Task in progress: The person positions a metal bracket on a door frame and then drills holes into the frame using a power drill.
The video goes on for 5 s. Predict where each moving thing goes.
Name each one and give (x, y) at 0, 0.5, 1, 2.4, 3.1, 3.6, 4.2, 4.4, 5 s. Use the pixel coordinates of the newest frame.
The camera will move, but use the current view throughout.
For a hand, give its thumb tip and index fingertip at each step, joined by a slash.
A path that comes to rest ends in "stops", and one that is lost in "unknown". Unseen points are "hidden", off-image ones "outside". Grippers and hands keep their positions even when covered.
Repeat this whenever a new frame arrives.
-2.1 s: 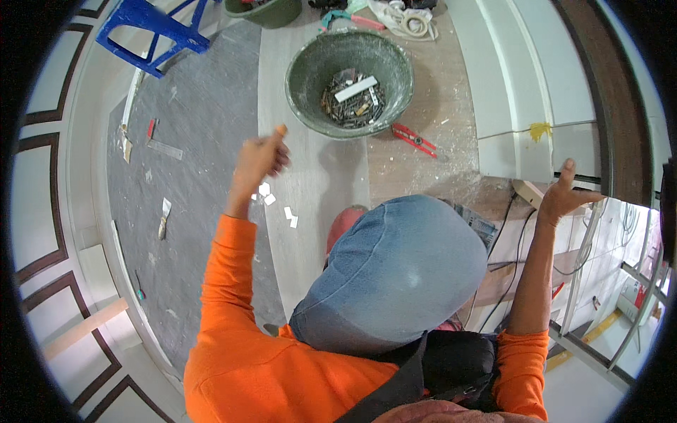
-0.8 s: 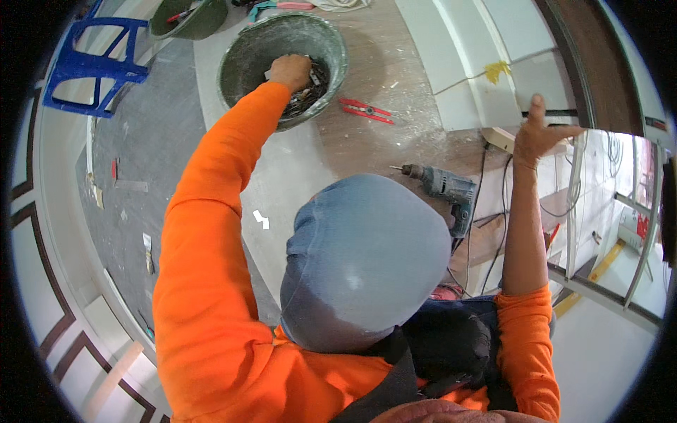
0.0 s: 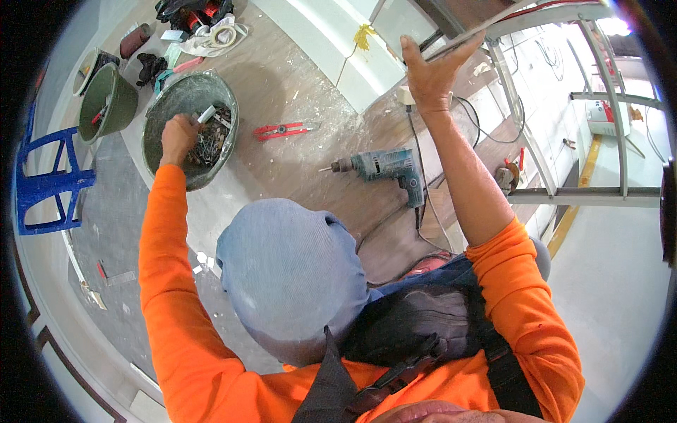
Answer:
teal corded power drill: (385, 165) (385, 165) (385, 165) (385, 165) (380, 163) (391, 150) (455, 158) (459, 158) (489, 162)
small metal screw: hidden hidden hidden hidden hidden hidden (448, 84) (450, 81) (465, 66)
left hand: (200, 123)/(192, 124) (202, 119)/(193, 118) (204, 130)/(202, 139) (492, 86)/(492, 71) (448, 77)/(447, 69) (430, 71)/(429, 68) (432, 82)/(438, 79) (445, 75)/(449, 73) (472, 60)/(459, 64)
right hand: (393, 41)/(479, 30) (395, 38)/(479, 29) (409, 40)/(488, 33) (391, 34)/(405, 22) (386, 177)/(406, 152) (394, 153)/(394, 156) (457, 183)/(437, 172) (468, 178)/(439, 165) (498, 189)/(468, 160)

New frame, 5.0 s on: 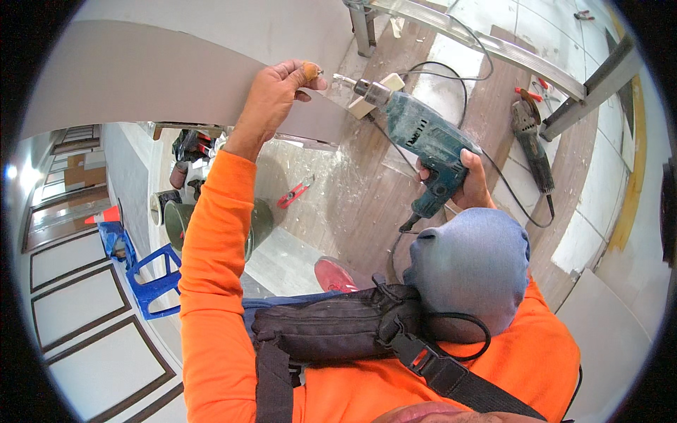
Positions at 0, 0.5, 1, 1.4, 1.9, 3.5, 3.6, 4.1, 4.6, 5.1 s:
teal corded power drill: (425, 132) (420, 131) (429, 135) (426, 132) (426, 132) (400, 174) (400, 175) (399, 171) stops
small metal screw: (320, 72) (320, 76) (324, 80) (326, 79) (323, 79) (339, 142) (339, 143) (338, 137) stops
left hand: (313, 65)/(320, 73) (313, 66)/(321, 76) (315, 69)/(319, 75) (318, 69)/(324, 77) (318, 72)/(323, 80) (305, 124)/(311, 81) (304, 127)/(312, 81) stops
right hand: (465, 151)/(428, 136) (460, 150)/(424, 137) (466, 154)/(432, 139) (466, 151)/(428, 136) (462, 150)/(428, 133) (416, 178)/(402, 183) (415, 178)/(401, 183) (415, 176)/(401, 180) stops

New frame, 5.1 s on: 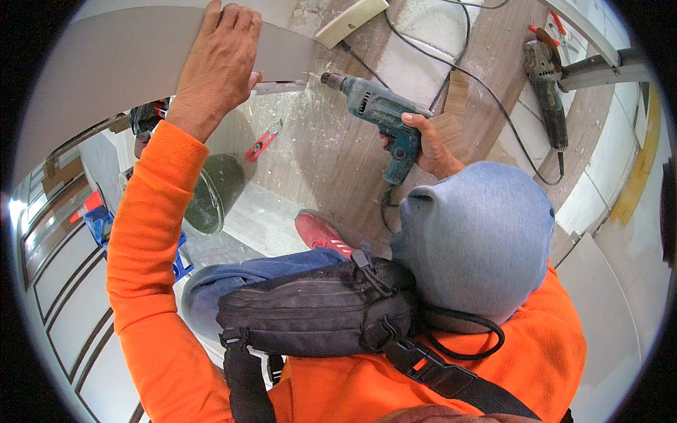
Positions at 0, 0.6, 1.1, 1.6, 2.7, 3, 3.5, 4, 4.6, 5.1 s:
right hand: (405, 114)/(385, 116) (404, 113)/(386, 117) (403, 111)/(387, 116) (402, 110)/(385, 115) (397, 104)/(381, 108) stops

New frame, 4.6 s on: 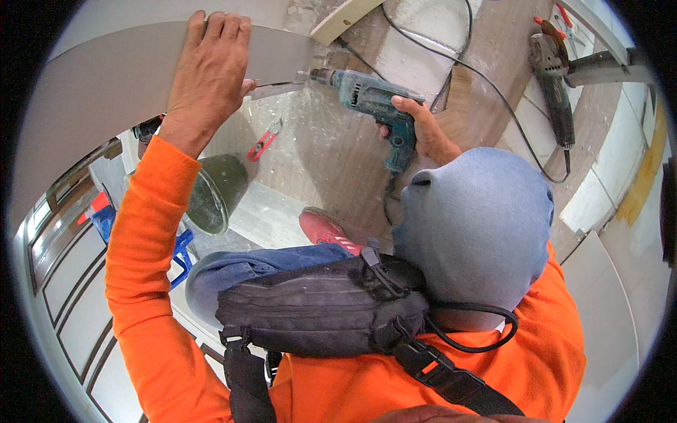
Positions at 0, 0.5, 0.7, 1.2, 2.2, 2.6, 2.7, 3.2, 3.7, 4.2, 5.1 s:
teal corded power drill: (376, 97) (377, 97) (375, 97) (392, 108) (391, 163) (399, 152) (408, 133) (375, 128) (374, 119) (369, 112) (367, 114)
left hand: (246, 73)/(246, 17) (242, 78)/(248, 17) (241, 79)/(248, 17) (248, 75)/(255, 12) (58, 120)/(49, 103) (359, 105)/(341, 104) (388, 98)/(379, 110) (361, 56)/(375, 68) (337, 57)/(361, 68) (335, 54)/(352, 67) (332, 54)/(346, 74)
right hand: (396, 98)/(382, 105) (395, 100)/(383, 105) (393, 100)/(382, 104) (416, 114)/(399, 112) (449, 139)/(454, 134) (436, 138)/(434, 138) (440, 129)/(436, 132) (410, 140)/(395, 122) (400, 132)/(384, 115) (388, 124)/(374, 114) (382, 122)/(376, 123)

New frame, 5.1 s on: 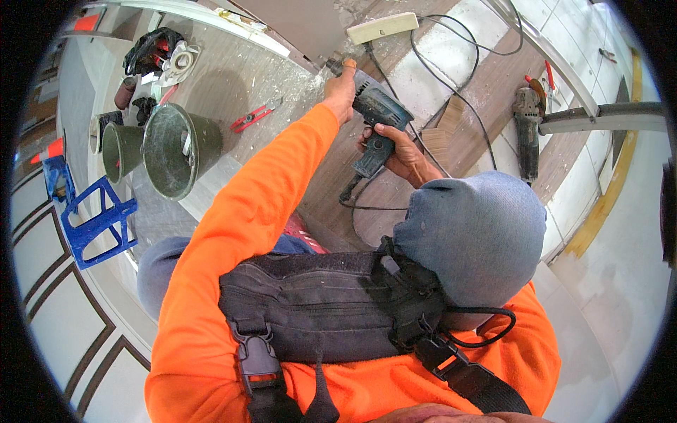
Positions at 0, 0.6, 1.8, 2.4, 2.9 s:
teal corded power drill: (379, 107) (373, 106) (385, 105) (406, 129) (396, 135)
left hand: (351, 55)/(349, 80) (346, 57)/(348, 79) (270, 182)/(264, 166) (253, 153)/(247, 130) unknown
right hand: (377, 125)/(370, 126) (375, 125)/(367, 127) (384, 131)/(374, 124) (411, 158)/(397, 155) unknown

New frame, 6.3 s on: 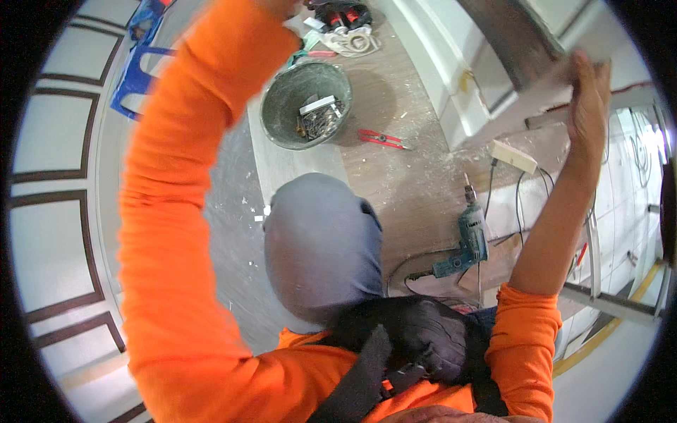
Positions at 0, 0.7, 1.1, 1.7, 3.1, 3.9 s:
right hand: (576, 52)/(584, 48) (629, 87)/(614, 69) (623, 83)/(609, 66) (628, 88)/(614, 67) (618, 81)/(603, 62) (572, 49)/(591, 41)

